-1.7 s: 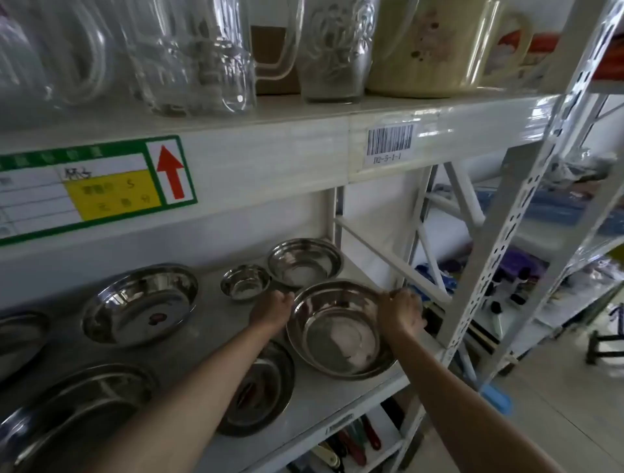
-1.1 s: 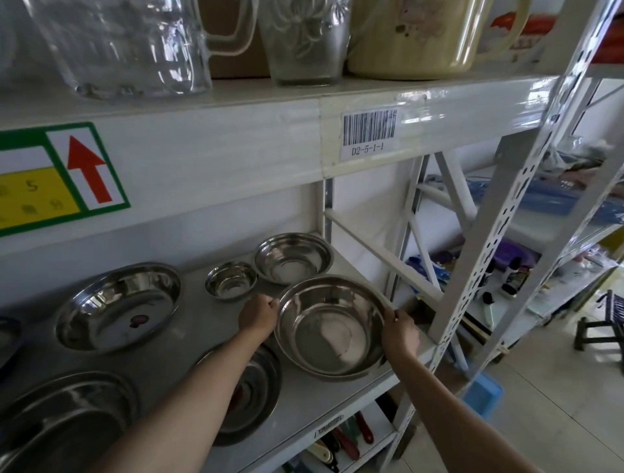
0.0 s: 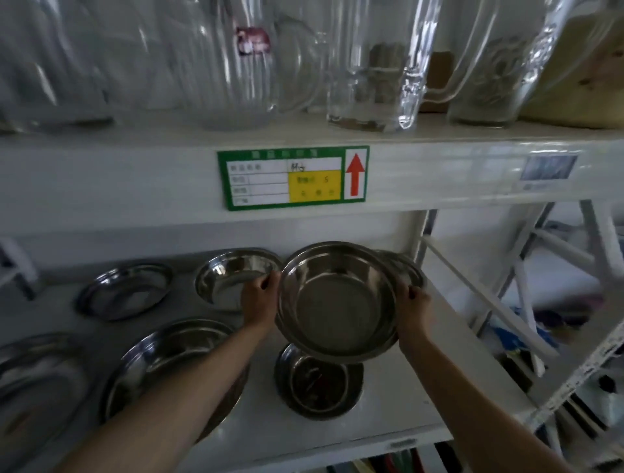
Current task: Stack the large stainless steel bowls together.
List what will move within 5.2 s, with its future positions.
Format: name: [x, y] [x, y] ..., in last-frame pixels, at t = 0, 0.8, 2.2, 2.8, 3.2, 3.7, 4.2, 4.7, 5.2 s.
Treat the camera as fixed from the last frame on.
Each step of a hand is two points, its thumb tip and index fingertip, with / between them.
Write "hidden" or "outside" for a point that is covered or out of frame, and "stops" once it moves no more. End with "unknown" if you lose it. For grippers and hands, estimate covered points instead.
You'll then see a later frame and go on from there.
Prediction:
large plain steel bowl: [338, 301] [192, 339] [192, 381] [200, 392] stops
large steel bowl with dark red sticker: [234, 279] [234, 279] [234, 279] [234, 279] [240, 280] [242, 280] [237, 266] [204, 270] [180, 339]
left hand: [278, 268]/[282, 286] [89, 333]/[97, 342] [96, 375]/[85, 380] [177, 283]/[183, 298] [201, 278]/[192, 296] [205, 281]/[193, 296] [192, 271]/[188, 289] [141, 284]/[147, 295] [95, 370]/[101, 396]
right hand: [401, 282]/[390, 295] [252, 297]/[252, 301] [242, 322]/[248, 324] [271, 288]/[269, 305] [274, 278]/[272, 295] [277, 277]/[271, 297] [271, 268]/[264, 285] [249, 265]/[245, 289] [237, 326]/[242, 339]

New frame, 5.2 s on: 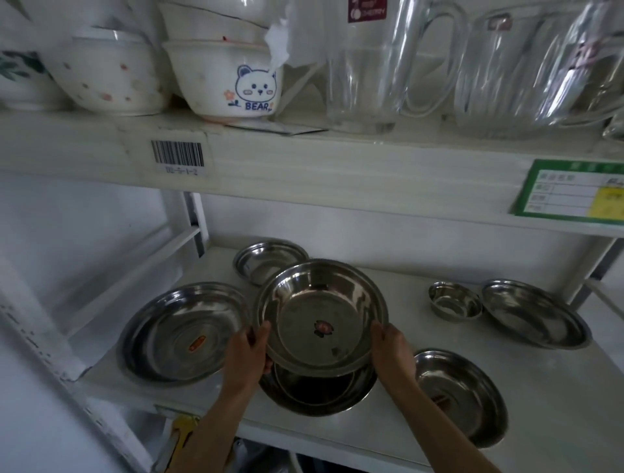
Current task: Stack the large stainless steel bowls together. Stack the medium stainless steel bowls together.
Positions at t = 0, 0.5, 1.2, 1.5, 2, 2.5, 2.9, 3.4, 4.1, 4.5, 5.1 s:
large steel bowl with dark red sticker: [321, 317] [314, 347] [318, 354] [318, 354] [318, 341] stops
medium steel bowl with white label: [269, 260] [269, 260] [269, 260] [269, 260] [269, 260] [269, 260] [269, 260] [269, 260] [272, 262] [276, 258] [304, 246]
left hand: [266, 322]/[268, 344] [260, 350]/[259, 368] [268, 363]/[256, 369] [264, 359]/[243, 364] [290, 325]/[283, 329] [302, 286]/[304, 299] [279, 263]/[279, 276] [244, 255]/[226, 270] [250, 272]/[248, 275] [251, 272]/[253, 273] [275, 256]/[275, 261]
right hand: [377, 321]/[376, 334] [371, 349]/[374, 353] [368, 355]/[378, 350] [366, 354]/[377, 350] [370, 325]/[381, 318] [332, 277]/[337, 284] [310, 265]/[313, 283] [304, 262]/[307, 279] [295, 265]/[296, 276] [299, 267]/[298, 276] [333, 257]/[327, 266]

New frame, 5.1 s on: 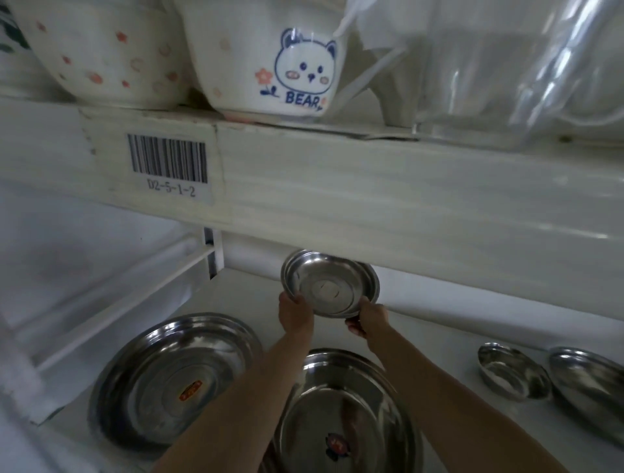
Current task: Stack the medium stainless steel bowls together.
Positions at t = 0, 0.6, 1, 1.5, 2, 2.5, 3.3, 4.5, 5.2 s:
medium steel bowl with white label: [330, 283] [428, 304] [535, 332] outside outside outside outside outside outside
left hand: [295, 292]/[293, 296] [383, 292]/[377, 299] [481, 311]/[468, 320] [600, 373]/[564, 366] [599, 389]/[562, 380] [593, 395]/[554, 388] [583, 407]/[587, 421] outside outside
right hand: [362, 300]/[354, 309] [464, 324]/[450, 330] [588, 362]/[563, 369] outside outside outside outside outside outside

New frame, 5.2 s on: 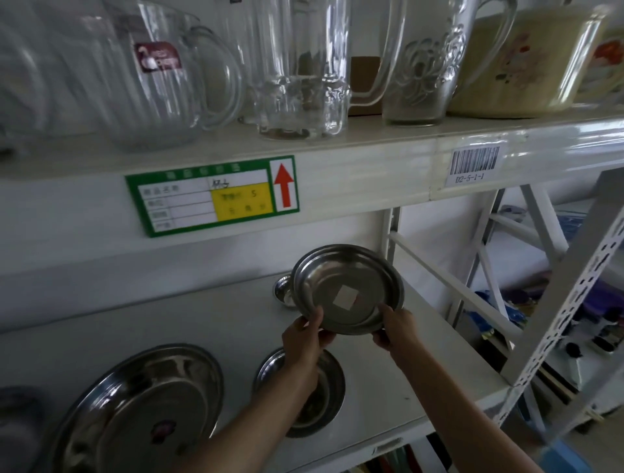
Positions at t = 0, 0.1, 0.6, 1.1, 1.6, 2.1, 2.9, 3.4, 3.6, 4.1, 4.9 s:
medium steel bowl with white label: [347, 289] [342, 293] [324, 301] [294, 298] [253, 304] [208, 332] [182, 353] [194, 352] [197, 352] [226, 346] [286, 351]
small steel bowl with red sticker: [307, 390] [307, 390] [307, 390] [307, 390] [307, 390] [307, 390] [307, 390] [300, 387] [299, 388] [322, 378] [385, 362]
left hand: [322, 307]/[327, 313] [316, 313]/[323, 320] [305, 328]/[296, 323] [277, 334]/[262, 324] [237, 343]/[223, 337] [194, 383]/[180, 366] [174, 403]/[168, 387] [186, 401]/[180, 387] [189, 399]/[182, 387] [218, 392]/[212, 381] [281, 395]/[271, 384]
right hand: [381, 310]/[375, 315] [377, 312]/[370, 317] [359, 321]/[352, 328] [331, 309]/[321, 318] [291, 305]/[286, 323] [251, 325]/[252, 341] [283, 321]/[286, 335] [324, 365]/[334, 371] [327, 366]/[332, 382] [353, 361]/[354, 379] [412, 353]/[413, 373]

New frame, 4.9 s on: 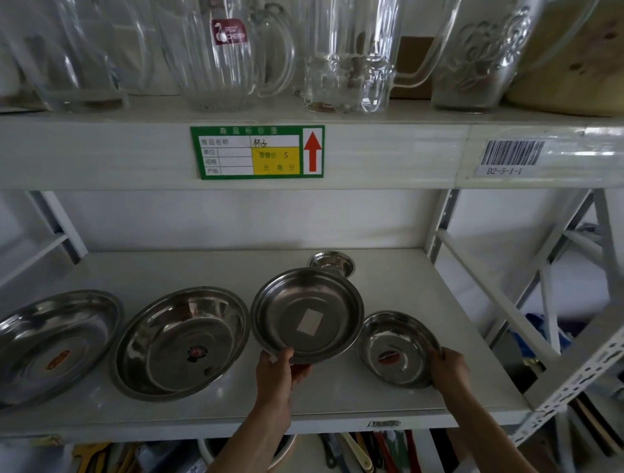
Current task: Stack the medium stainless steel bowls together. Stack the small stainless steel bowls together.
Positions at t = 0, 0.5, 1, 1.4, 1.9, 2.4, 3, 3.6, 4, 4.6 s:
medium steel bowl with white label: [307, 315] [304, 329] [302, 334] stops
tiny steel bowl: [331, 263] [331, 263] [331, 263] [331, 263] [331, 263] [331, 263] [331, 263] [332, 266] [348, 255] [441, 282]
left hand: [295, 349]/[288, 339] [294, 364]/[288, 352] [292, 369]/[289, 356] [293, 366]/[288, 356] [287, 361]/[286, 377] [281, 331]/[282, 343] [303, 290]/[314, 297] [301, 289]/[311, 298] [313, 287]/[323, 293] [351, 292]/[361, 298]
right hand: [430, 349]/[426, 368] [432, 347]/[430, 365] [435, 346]/[430, 363] [432, 344]/[428, 361] [434, 337]/[432, 355] [426, 299]/[422, 320] [355, 277]/[358, 287] [342, 279]/[343, 282] [361, 272]/[361, 272] [455, 305]/[450, 307]

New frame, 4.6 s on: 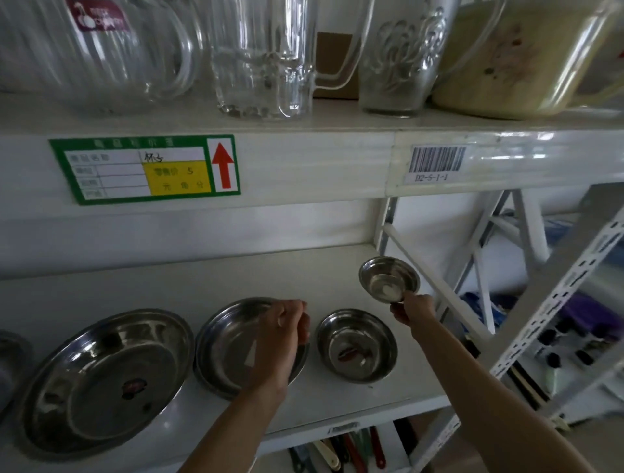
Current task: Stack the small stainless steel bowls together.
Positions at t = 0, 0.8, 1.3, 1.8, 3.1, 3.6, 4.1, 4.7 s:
large steel bowl with dark red sticker: [107, 383] [107, 383] [107, 383] [107, 383] [117, 380] [118, 376] [36, 348] outside
tiny steel bowl: [389, 279] [424, 339] [424, 341] [436, 340] hidden hidden hidden hidden
left hand: [300, 302]/[310, 308] [312, 315]/[321, 324] [313, 310]/[323, 319] [262, 296]/[279, 305] [25, 436]/[25, 451] [46, 442]/[38, 442] outside outside
right hand: [404, 299]/[399, 301] [433, 362]/[429, 364] [450, 356]/[448, 375] [369, 288]/[367, 308] [151, 311]/[172, 322] [159, 313]/[166, 321] [94, 282]/[107, 289] outside

